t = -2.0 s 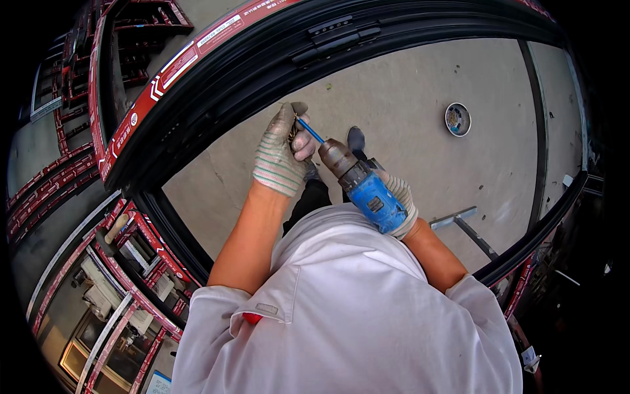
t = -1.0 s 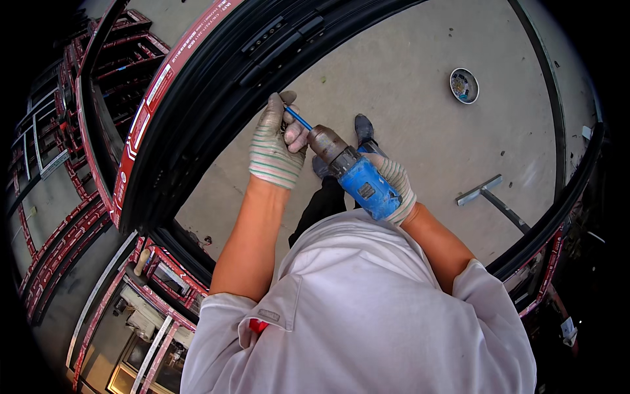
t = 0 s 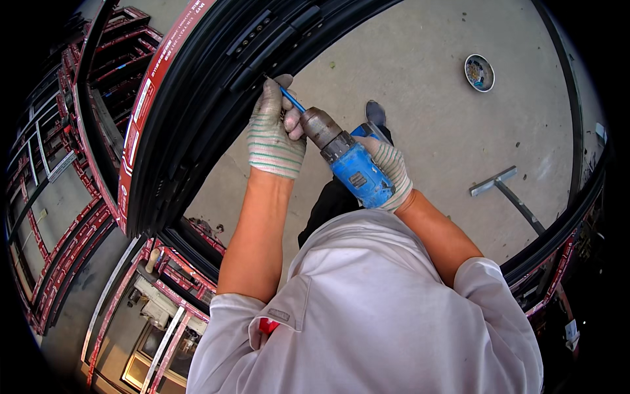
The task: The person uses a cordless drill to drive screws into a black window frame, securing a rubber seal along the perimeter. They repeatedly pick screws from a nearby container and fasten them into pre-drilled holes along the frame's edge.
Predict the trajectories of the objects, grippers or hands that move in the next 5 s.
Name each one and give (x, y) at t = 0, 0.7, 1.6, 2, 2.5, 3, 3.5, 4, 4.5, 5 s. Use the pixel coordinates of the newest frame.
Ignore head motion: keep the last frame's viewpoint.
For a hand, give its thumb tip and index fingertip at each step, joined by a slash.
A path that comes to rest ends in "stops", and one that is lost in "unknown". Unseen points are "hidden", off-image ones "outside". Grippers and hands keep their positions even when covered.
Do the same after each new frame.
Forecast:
blue cordless drill: (352, 165) (347, 165) (347, 168) (345, 171) (345, 168) (344, 166) (342, 162) (341, 154) (354, 140) (328, 216)
brass screw: (269, 79) (268, 83) (275, 100) (275, 97) (274, 95) (274, 93) (277, 90) (277, 81) hidden hidden
left hand: (265, 82)/(288, 80) (260, 89)/(285, 88) (266, 104)/(283, 107) (264, 111)/(285, 111) (264, 115)/(285, 113) (261, 115)/(283, 115) (258, 123)/(280, 121) (255, 138)/(274, 133) (253, 157)/(270, 152) (219, 187)/(234, 182)
right hand: (347, 171)/(346, 148) (341, 166)/(340, 149) (345, 170)/(343, 154) (344, 172)/(341, 153) (345, 169)/(343, 148) (347, 164)/(344, 147) (345, 161)/(340, 140) (341, 158)/(339, 137) (365, 139)/(359, 115) (326, 210)/(320, 202)

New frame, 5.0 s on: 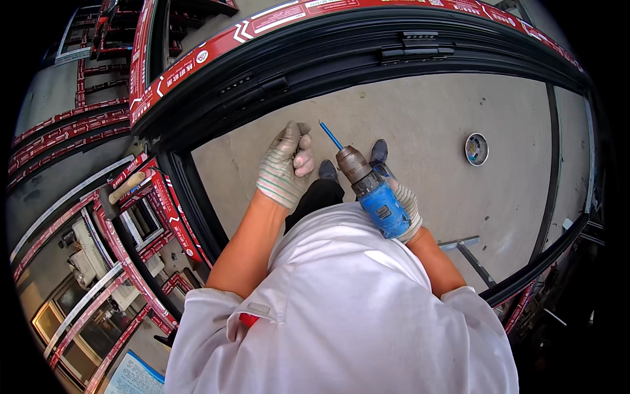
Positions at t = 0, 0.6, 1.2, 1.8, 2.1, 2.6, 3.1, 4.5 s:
blue cordless drill: (375, 196) (362, 191) (343, 197) (322, 184) (323, 184) (318, 182) (318, 189) (315, 187)
brass screw: hidden (276, 143) (276, 120) (277, 98) (282, 97) (279, 96) (285, 107) (285, 107)
left hand: (287, 125)/(304, 128) (259, 135)/(278, 135) (264, 119)/(285, 125) (278, 99)/(295, 105) (281, 99)/(296, 105) (278, 98)/(293, 104) (274, 130)/(287, 136) (264, 136)/(279, 144)
right hand: (377, 189)/(371, 181) (359, 196)/(351, 185) (339, 191)/(336, 184) (321, 182)/(322, 171) (319, 179)/(319, 171) (315, 176)/(317, 168) (311, 185)/(314, 177) (312, 185)/(318, 169)

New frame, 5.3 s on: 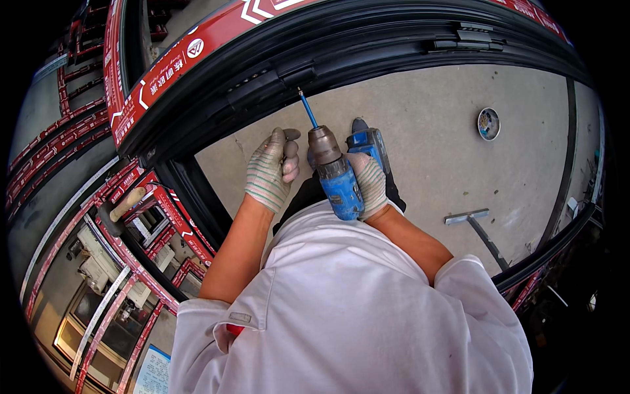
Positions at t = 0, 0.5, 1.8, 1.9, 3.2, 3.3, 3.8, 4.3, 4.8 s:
blue cordless drill: (339, 179) (336, 174) (345, 165) (343, 165) (352, 224) (351, 223) (349, 221) (352, 214) (341, 201)
handful of brass screws: hidden hidden (280, 184) (282, 179) (271, 180) (272, 180) (267, 179) (262, 176) (265, 163)
brass screw: hidden hidden hidden hidden hidden hidden (261, 170) (263, 166) (258, 136)
left hand: (277, 128)/(296, 135) (270, 138)/(290, 143) (273, 158)/(292, 163) (274, 157)/(294, 161) (251, 153)/(293, 158) (252, 152)/(293, 158) (258, 150)/(290, 167) (261, 146)/(287, 170) (248, 129)/(282, 146)
right hand: (335, 178)/(339, 161) (331, 175)/(335, 161) (369, 163)/(365, 144) (369, 166)/(364, 145) (345, 234)/(342, 214) (345, 235)/(340, 216) (344, 232)/(336, 217) (341, 226)/(336, 215) (340, 187)/(328, 188)

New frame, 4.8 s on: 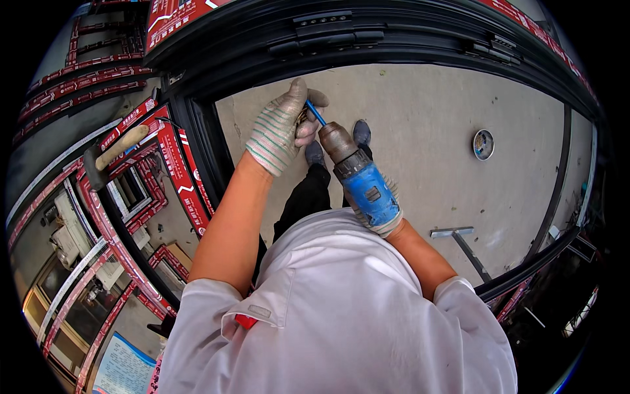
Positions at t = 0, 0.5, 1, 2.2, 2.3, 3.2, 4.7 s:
blue cordless drill: (361, 179) (341, 164) (329, 164) (330, 174) (330, 174) (334, 174) (327, 162)
brass screw: (299, 89) (301, 58) (299, 65) (305, 80) (305, 79) (309, 79) (304, 71)
left hand: (295, 77)/(323, 104) (301, 60)/(321, 83) (293, 64)/(316, 81) (283, 97)/(298, 110) (284, 99)/(299, 112) unknown
right hand: (362, 165)/(350, 165) (342, 149)/(336, 148) (329, 161)/(331, 154) (325, 172)/(332, 156) (325, 172)/(332, 157) (327, 164)/(331, 157) (324, 158)/(331, 148)

